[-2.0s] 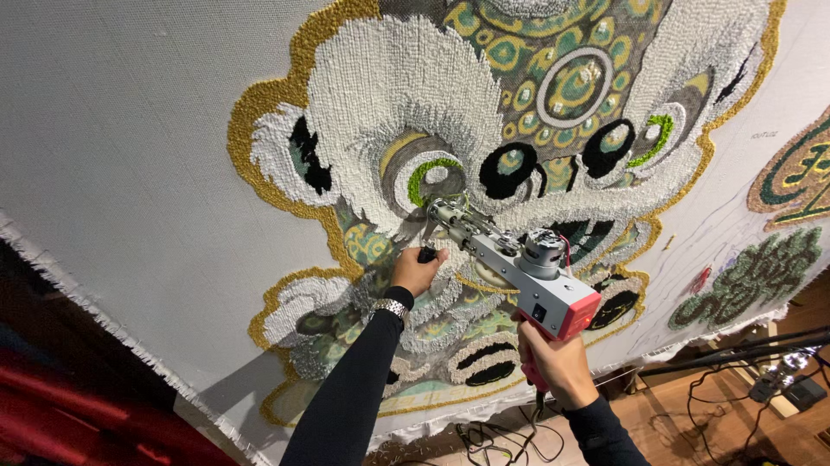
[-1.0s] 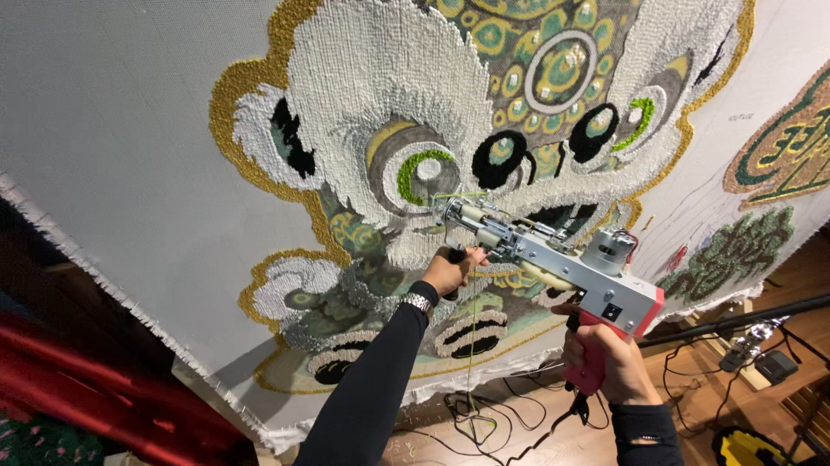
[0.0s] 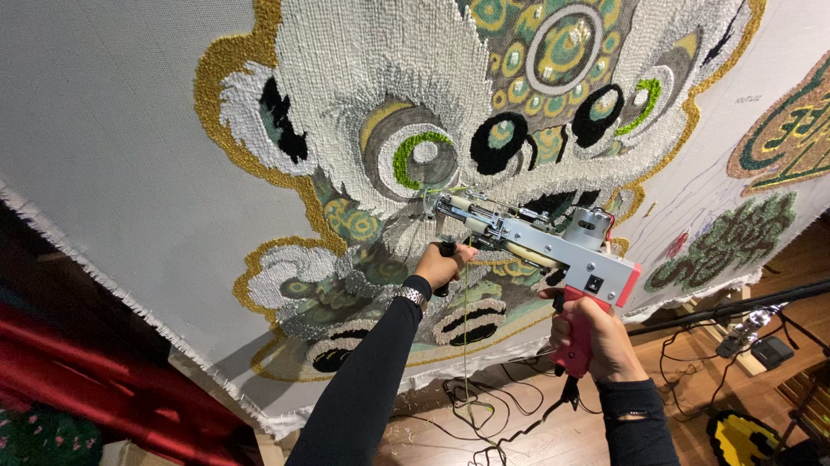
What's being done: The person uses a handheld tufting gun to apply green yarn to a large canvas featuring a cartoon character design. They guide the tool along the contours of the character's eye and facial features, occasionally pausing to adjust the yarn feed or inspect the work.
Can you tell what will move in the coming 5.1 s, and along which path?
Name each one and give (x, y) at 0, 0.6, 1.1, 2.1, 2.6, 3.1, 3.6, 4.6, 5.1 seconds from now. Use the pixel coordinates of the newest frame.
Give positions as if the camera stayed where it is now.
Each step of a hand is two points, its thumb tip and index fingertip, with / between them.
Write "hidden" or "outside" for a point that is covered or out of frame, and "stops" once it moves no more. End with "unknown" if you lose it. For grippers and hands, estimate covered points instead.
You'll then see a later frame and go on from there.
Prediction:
grey and pink tufting gun: (555, 256) (527, 242) (513, 245) (523, 242) (564, 248) (579, 246) (573, 252) (555, 245) (538, 238)
lime green yarn strand: (466, 324) (467, 316) (445, 328) (464, 319) (473, 314) (480, 312) (486, 317) (472, 320) (460, 311)
left hand: (470, 250)/(476, 253) (454, 232)/(452, 234) (443, 219)/(447, 226) (450, 222)/(441, 230) (481, 240)/(477, 237) (494, 235)/(491, 232) (489, 242)/(490, 245) (479, 243)/(479, 242) (465, 234)/(465, 240)
right hand: (571, 306)/(546, 298) (526, 280)/(522, 288) (507, 286)/(500, 284) (518, 283)/(504, 277) (578, 300)/(553, 292) (594, 305)/(571, 295) (587, 309)/(560, 297) (567, 293)/(567, 305) (542, 285)/(525, 278)

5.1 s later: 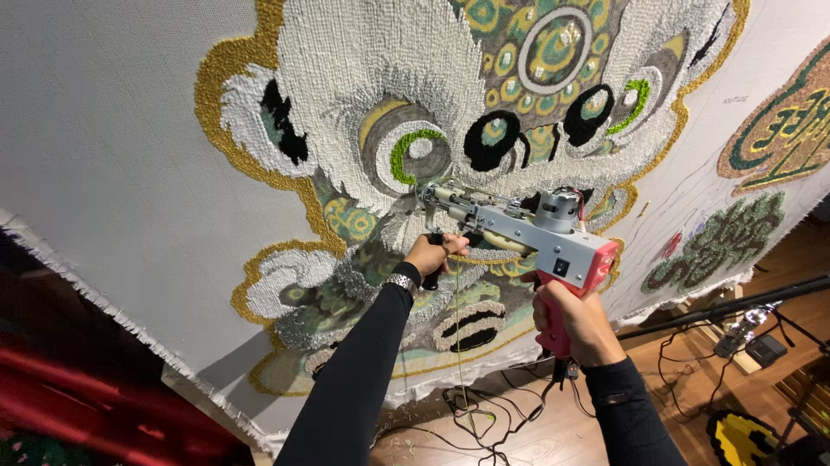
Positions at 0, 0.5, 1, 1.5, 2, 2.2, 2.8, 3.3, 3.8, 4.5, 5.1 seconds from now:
grey and pink tufting gun: (537, 242) (522, 244) (517, 246) (519, 243) (535, 249) (560, 260) (497, 361) outside (418, 464) (453, 461) (466, 449)
lime green yarn strand: (459, 317) (461, 316) (458, 354) (471, 413) (471, 413) (471, 413) (471, 413) (471, 413) (471, 413) (510, 406) (529, 397)
left hand: (463, 239)/(463, 246) (445, 227)/(433, 249) (440, 225)/(424, 245) (440, 222)/(431, 240) (451, 232)/(447, 251) (470, 244)/(460, 267) (460, 313)/(456, 332) (457, 380)/(451, 402) (484, 413)/(474, 430) (502, 430)/(507, 428) (514, 422)/(516, 431)
right hand: (544, 289)/(526, 282) (520, 289)/(511, 280) (516, 288)/(510, 287) (518, 286)/(510, 285) (552, 287)/(532, 292) (592, 303)/(562, 299) (583, 450)/(559, 414) (596, 388)/(596, 386) (549, 426)/(554, 421) (512, 423)/(515, 421) (536, 410)/(531, 416)

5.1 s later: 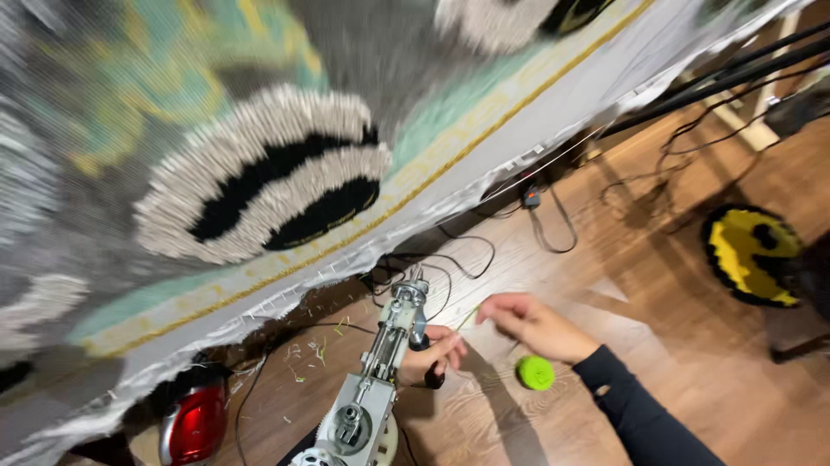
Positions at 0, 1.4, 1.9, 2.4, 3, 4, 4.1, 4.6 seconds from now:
grey and pink tufting gun: (368, 401) hidden hidden hidden outside hidden outside outside

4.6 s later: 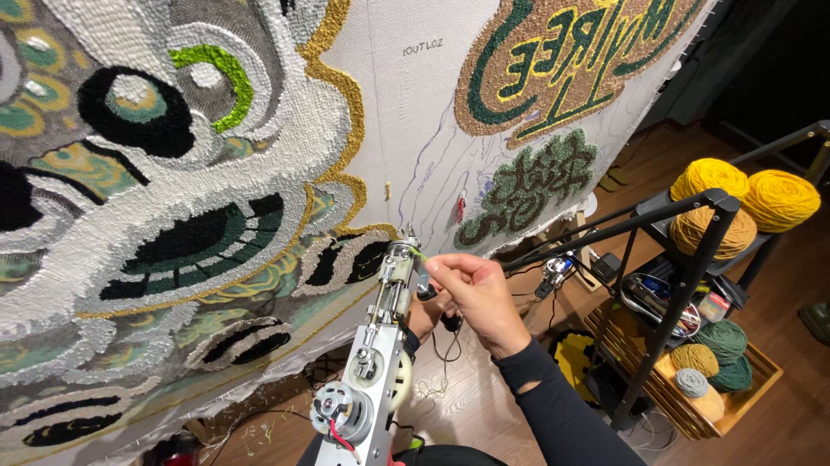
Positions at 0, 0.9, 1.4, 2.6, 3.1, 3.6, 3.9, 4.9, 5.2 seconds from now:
grey and pink tufting gun: (371, 362) (364, 366) (372, 362) (312, 348) (349, 325) (367, 328) (368, 342) stops
lime green yarn strand: (421, 256) (413, 268) (405, 256) (387, 261) (395, 246) (402, 241) (403, 227) (401, 232) (399, 220)
wire yarn threader with red tassel: (460, 207) (460, 207) (460, 207) (460, 207) (461, 205) (451, 194) (421, 235) (417, 236) (411, 235)
left hand: (459, 289)/(460, 294) (448, 295)/(448, 287) (453, 300)/(442, 270) (414, 263)/(427, 257) (431, 245)/(440, 240) (439, 243)/(444, 237) (440, 254)/(446, 250) (442, 250)/(430, 259) (432, 241)/(417, 233)
right hand: (436, 269)/(428, 269) (403, 268)/(405, 269) (396, 259)/(405, 255) (434, 260)/(425, 261) (475, 164)/(482, 161) (441, 174)/(439, 174) (419, 236)/(421, 245) (415, 224)/(413, 237) (418, 225)/(411, 237)

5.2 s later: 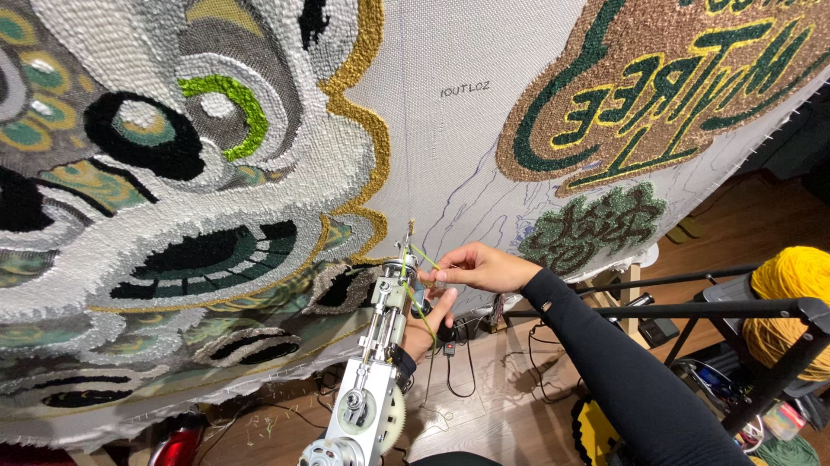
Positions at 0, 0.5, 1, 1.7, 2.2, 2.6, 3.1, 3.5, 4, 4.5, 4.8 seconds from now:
grey and pink tufting gun: (366, 391) (354, 386) (360, 387) (357, 391) (360, 397) (360, 398) (359, 400) stops
lime green yarn strand: (421, 265) (414, 269) (413, 273) (416, 281) (416, 283) (414, 286) (412, 293) (412, 296) (413, 297) (411, 289) (408, 290)
wire yarn threader with red tassel: (431, 287) (433, 283) (425, 276) (419, 273) (421, 278) (421, 280) (401, 268) (397, 273) (396, 268) (396, 257) (391, 265)
left hand: (453, 294)/(440, 281) (440, 292)/(452, 287) (455, 298)/(462, 298) (456, 298)/(468, 295) (460, 302)/(475, 302) (461, 302)/(476, 301) (462, 303)/(475, 299) (462, 306)/(474, 294) (464, 310)/(478, 295) (461, 311)/(475, 295) (459, 313)/(471, 295)
right hand: (441, 276)/(431, 284) (452, 270)/(438, 263) (423, 252)/(419, 256) (416, 252)/(408, 256) (414, 256)/(405, 260) (411, 255)/(402, 259) (399, 257)/(388, 254) (399, 270)/(388, 268) (391, 266)/(389, 263) (399, 233)/(394, 226) (397, 250)/(392, 241)

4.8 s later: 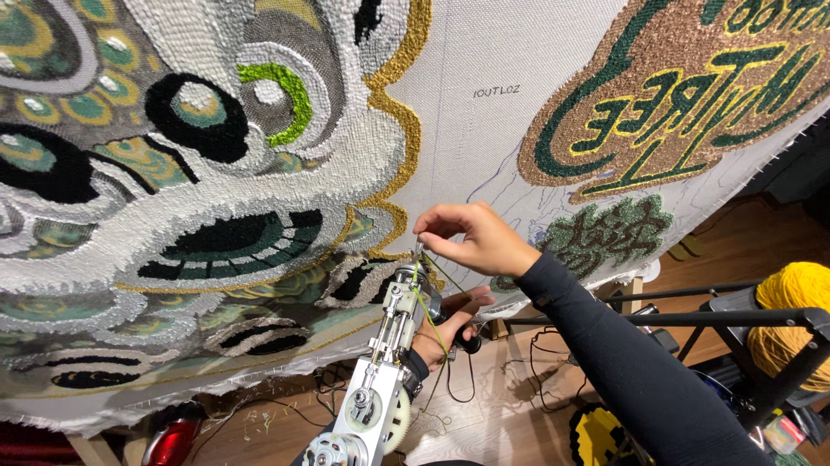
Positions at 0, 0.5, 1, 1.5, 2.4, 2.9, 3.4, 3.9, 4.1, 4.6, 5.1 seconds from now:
grey and pink tufting gun: (371, 391) (369, 391) (370, 390) (368, 391) (359, 387) (349, 382) (349, 381) (339, 387) (335, 381) (341, 374) (341, 375)
lime green yarn strand: (431, 282) (424, 285) (422, 273) (417, 266) (453, 260) (454, 276) (438, 283) (385, 305) (375, 304) stops
wire yarn threader with red tassel: (423, 252) (417, 259) (414, 251) (460, 263) (514, 278) (505, 321) (493, 354) (533, 252) (541, 258) (536, 249) (489, 220)
left hand: (477, 309)/(488, 293) (475, 304)/(484, 292) (474, 306)/(485, 291) (474, 303)/(486, 306) (463, 301)/(475, 287) (447, 288)/(452, 275) (448, 288)/(453, 290) (434, 289)/(445, 288) (430, 289)/(440, 284) (430, 283)/(427, 284) (429, 282)/(419, 300)
right hand: (425, 242)/(420, 233) (414, 248)/(412, 238) (411, 236)/(408, 225) (424, 241)/(405, 240) (519, 279)/(523, 278) (498, 293)/(495, 301) (467, 289)/(464, 294) (520, 212)/(516, 204) (525, 193)/(517, 191) (536, 168)/(522, 179) (512, 167)/(513, 167)

